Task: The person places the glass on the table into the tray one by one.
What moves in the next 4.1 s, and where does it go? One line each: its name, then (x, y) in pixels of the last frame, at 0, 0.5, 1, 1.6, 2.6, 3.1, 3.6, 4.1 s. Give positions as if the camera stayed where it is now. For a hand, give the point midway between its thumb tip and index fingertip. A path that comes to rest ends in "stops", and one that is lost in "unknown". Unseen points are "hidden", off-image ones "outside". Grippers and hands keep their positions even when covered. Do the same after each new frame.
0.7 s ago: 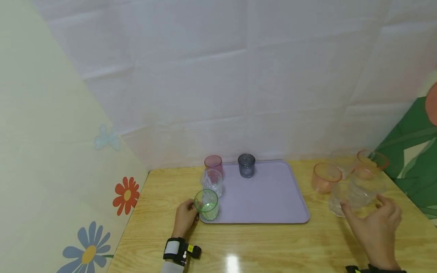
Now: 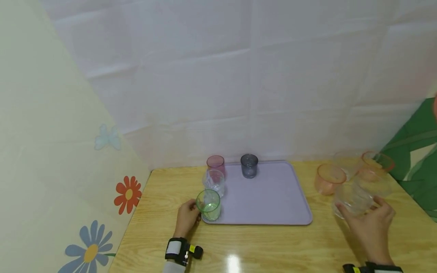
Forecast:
clear glass: (351, 201) (351, 201) (351, 201) (350, 201) (346, 202) (341, 202) (331, 200) (323, 195)
right hand: (368, 202) (366, 201) (363, 199) (363, 197) (358, 198) (352, 197) (342, 194) (331, 191)

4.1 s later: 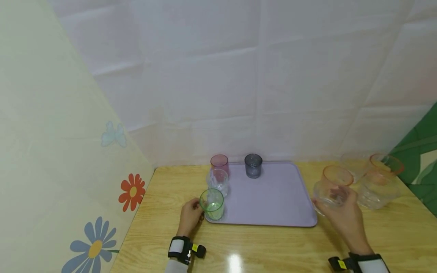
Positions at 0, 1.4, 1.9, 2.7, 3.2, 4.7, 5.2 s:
clear glass: (328, 196) (305, 190) (297, 189) (287, 186) (280, 185) (260, 183) (256, 183)
right hand: (337, 193) (312, 185) (305, 184) (296, 182) (288, 182) (269, 180) (265, 180)

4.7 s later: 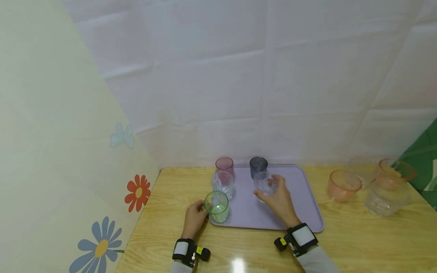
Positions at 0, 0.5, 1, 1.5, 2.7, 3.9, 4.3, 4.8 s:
right hand: (274, 183) (270, 183) (269, 184) (268, 184) (272, 183) (304, 185) (317, 189) (334, 193)

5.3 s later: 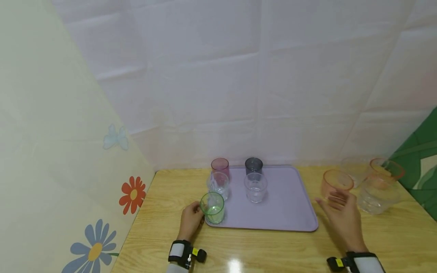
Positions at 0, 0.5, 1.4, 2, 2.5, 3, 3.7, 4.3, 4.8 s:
light pink glass: (337, 184) (337, 184) (337, 184) (336, 184) (336, 184) (335, 184) (335, 184) (334, 185) (327, 186)
right hand: (338, 195) (346, 195) (352, 190) (350, 185) (349, 185) (345, 181) (344, 181) (344, 181) (337, 184)

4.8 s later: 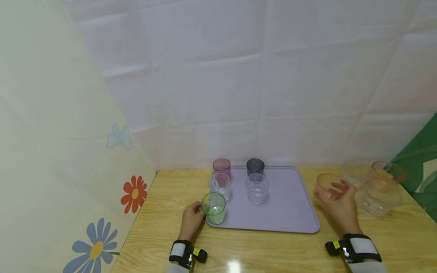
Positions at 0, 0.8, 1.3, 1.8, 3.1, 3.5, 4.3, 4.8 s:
light pink glass: (329, 188) (323, 190) (316, 193) (310, 195) (299, 201) (297, 203) (291, 204) (286, 206)
right hand: (339, 186) (332, 186) (325, 190) (320, 193) (308, 199) (306, 200) (299, 204) (294, 204)

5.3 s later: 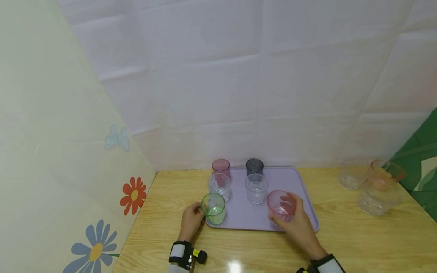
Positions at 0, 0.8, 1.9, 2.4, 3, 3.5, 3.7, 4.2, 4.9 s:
light pink glass: (280, 206) (274, 208) (265, 210) stops
right hand: (289, 204) (281, 207) (272, 210) (270, 209) (269, 209) (270, 209) (271, 209) (272, 209) (282, 214)

